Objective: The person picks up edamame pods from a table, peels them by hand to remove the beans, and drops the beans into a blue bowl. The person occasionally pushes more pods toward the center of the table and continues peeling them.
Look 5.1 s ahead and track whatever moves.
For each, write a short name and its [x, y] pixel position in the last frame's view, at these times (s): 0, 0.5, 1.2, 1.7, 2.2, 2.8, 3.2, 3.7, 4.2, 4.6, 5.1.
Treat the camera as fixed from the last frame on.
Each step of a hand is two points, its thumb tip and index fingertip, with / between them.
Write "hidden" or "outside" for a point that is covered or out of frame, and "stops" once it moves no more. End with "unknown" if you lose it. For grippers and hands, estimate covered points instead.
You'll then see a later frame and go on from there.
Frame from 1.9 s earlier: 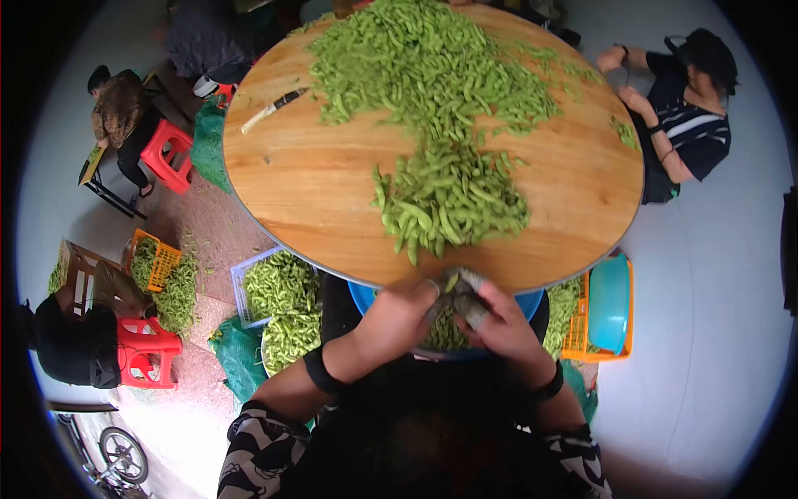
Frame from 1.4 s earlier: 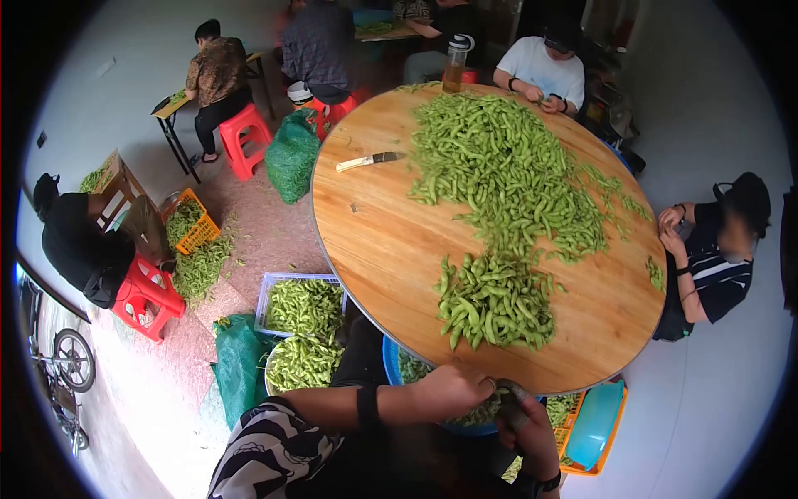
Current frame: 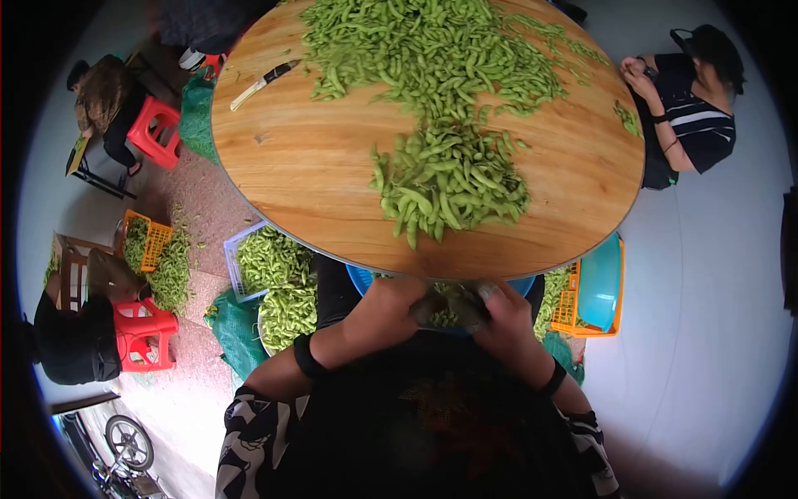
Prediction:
green edamame pod: hidden hidden [464, 234] [457, 252] [450, 263] [456, 269] [455, 293] hidden hidden hidden hidden
left hand: [428, 305]/[422, 299] [360, 279]/[362, 284] [466, 266]/[479, 241] [448, 279]/[453, 265] [446, 285]/[440, 278] [441, 287]/[439, 292] [437, 305]/[445, 299] [423, 312]/[424, 303] [424, 291]/[427, 295] [434, 312]/[437, 324] [427, 308]/[428, 319]
right hand: [462, 305]/[472, 286] [459, 290]/[466, 273] [473, 260]/[470, 261] [471, 281]/[458, 253] [464, 287]/[450, 267] [474, 296]/[457, 273] [457, 301]/[470, 279] [457, 308]/[465, 289] [456, 304]/[468, 286] [448, 305]/[446, 301] [441, 310]/[443, 292]

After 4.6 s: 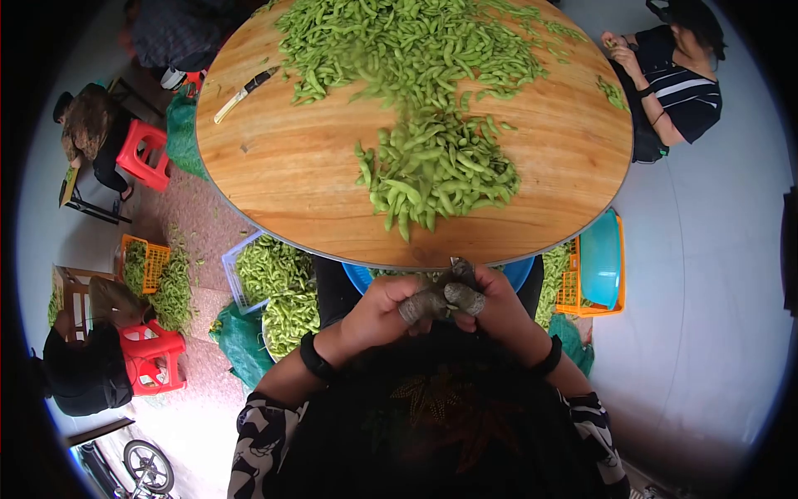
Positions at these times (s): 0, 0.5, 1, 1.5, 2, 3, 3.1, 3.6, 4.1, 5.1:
left hand: [432, 301]/[436, 312] [425, 298]/[427, 309] [297, 283]/[305, 278] [318, 243]/[312, 234] [376, 234]/[372, 226] [409, 275]/[416, 270] [408, 275]/[416, 269] [408, 278]/[413, 263] [416, 282]/[422, 284] [420, 311]/[427, 298]
right hand: [446, 293]/[443, 289] [439, 299]/[439, 280] [459, 280]/[464, 264] [423, 227]/[425, 208] [421, 235]/[430, 208] [435, 281]/[421, 261] [437, 282]/[423, 261] [439, 282]/[426, 265] [442, 276]/[423, 263] [437, 295]/[447, 274]

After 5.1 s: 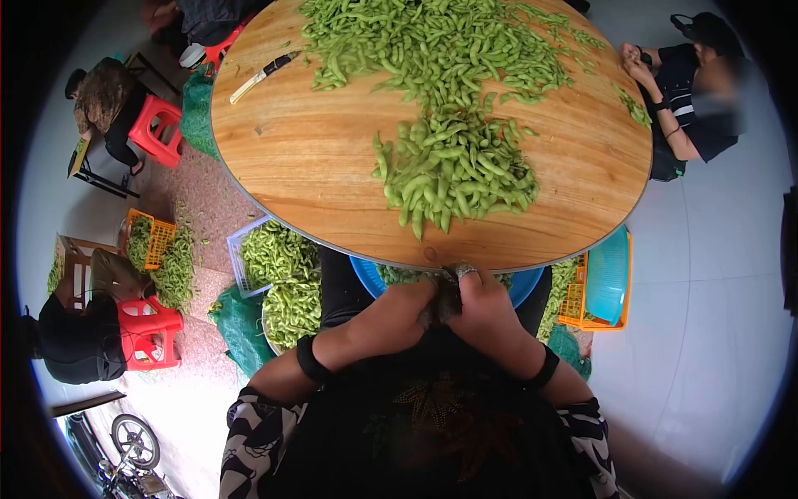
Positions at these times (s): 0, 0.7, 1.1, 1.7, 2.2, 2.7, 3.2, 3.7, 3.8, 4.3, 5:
green edamame pod: hidden hidden hidden [480, 247] [459, 238] outside [462, 247] [458, 264] [458, 265] [456, 270] hidden
left hand: [427, 313]/[436, 300] [403, 315]/[413, 306] [262, 257]/[260, 236] [437, 262]/[447, 247] [443, 268]/[454, 256] [200, 34]/[216, 26] [450, 272]/[458, 257] [443, 279]/[442, 275] [449, 286]/[449, 284] [440, 291]/[446, 288] [430, 304]/[435, 298]
right hand: [445, 298]/[458, 277] [452, 300]/[460, 289] [458, 301]/[457, 283] [490, 257]/[490, 235] [474, 278]/[465, 246] [484, 270]/[473, 243] [480, 289]/[467, 274] [475, 283]/[457, 265] [475, 282]/[457, 267] [471, 296]/[465, 276] [468, 304]/[474, 282]

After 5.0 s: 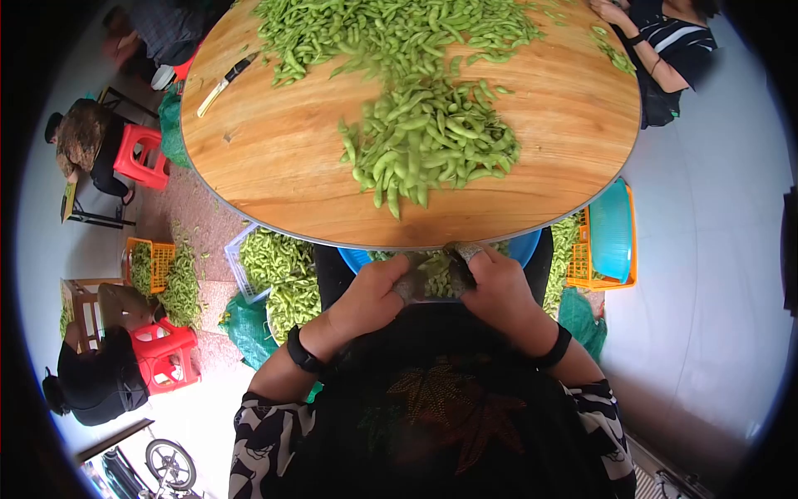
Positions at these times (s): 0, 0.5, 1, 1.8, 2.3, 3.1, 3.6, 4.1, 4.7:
green edamame pod: hidden hidden hidden hidden hidden [416, 233] [420, 255] [425, 251] [415, 263]
left hand: [416, 286]/[421, 279] [412, 292]/[413, 298] [417, 266]/[431, 265] [365, 265]/[378, 265] [255, 245]/[248, 255] [412, 258]/[419, 249] [411, 276]/[422, 274] [418, 280]/[422, 269] [396, 287]/[395, 283]
right hand: [458, 281]/[461, 256] [435, 289]/[432, 263] [434, 279]/[432, 254] [454, 268]/[458, 253] [435, 193]/[429, 172] [447, 268]/[428, 240] [444, 271]/[425, 256] [447, 277]/[436, 265] [449, 286]/[451, 265]

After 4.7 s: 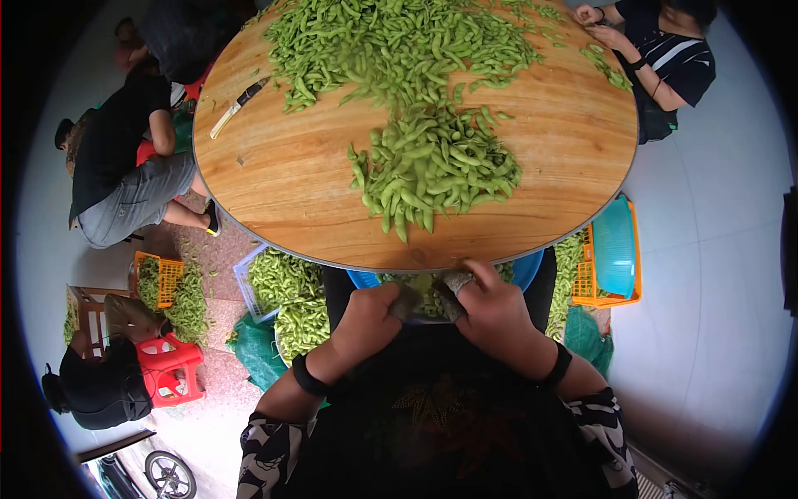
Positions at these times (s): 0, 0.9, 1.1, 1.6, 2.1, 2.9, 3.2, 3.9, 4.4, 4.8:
green edamame pod: [421, 284] [327, 273] hidden hidden hidden hidden hidden hidden hidden hidden
green edamame pod: hidden hidden hidden hidden [444, 251] [441, 266] [444, 263] [419, 279] [404, 289] hidden
left hand: [403, 307]/[403, 304] [314, 287]/[317, 287] [270, 280]/[260, 279] [428, 268]/[442, 233] [431, 274]/[439, 263] [436, 297]/[437, 290] [433, 280]/[432, 271] [422, 322]/[433, 313] [389, 324]/[406, 298] [275, 280]/[259, 258]
right hand: [454, 305]/[456, 286] [447, 295]/[444, 277] [458, 210]/[458, 189] [465, 269]/[462, 251] [473, 280]/[457, 257] [464, 285]/[441, 268] [459, 284]/[440, 269] [455, 301]/[458, 279] [453, 290]/[454, 266] [448, 208]/[461, 188]

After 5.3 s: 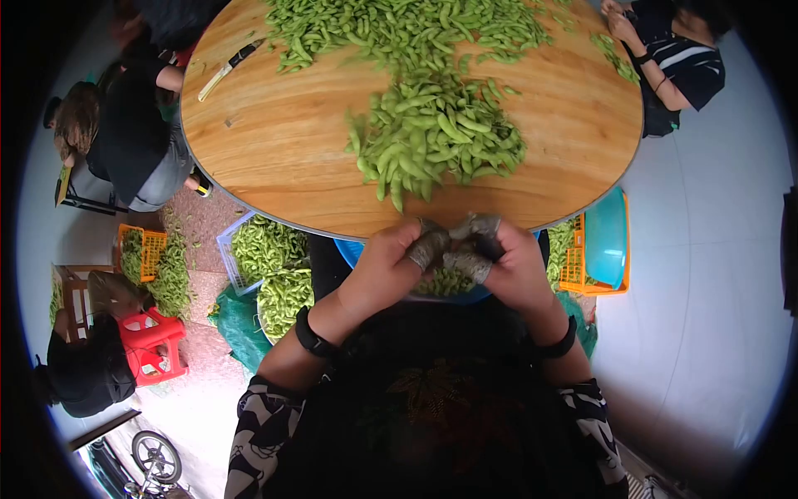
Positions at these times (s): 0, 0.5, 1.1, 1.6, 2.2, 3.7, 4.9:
green edamame pod: hidden [444, 232] [440, 230] [443, 241] [441, 255] hidden hidden
left hand: [437, 248]/[445, 232] [436, 255]/[447, 243] [430, 250]/[431, 235] [431, 244]/[432, 247] [447, 269]/[445, 278] [239, 231]/[221, 207] [438, 252]/[446, 236]
right hand: [457, 258]/[458, 230] [470, 249]/[463, 220] [458, 268]/[452, 221] [463, 271]/[446, 241] [450, 264]/[441, 254] [491, 143]/[499, 132] [468, 254]/[452, 227]

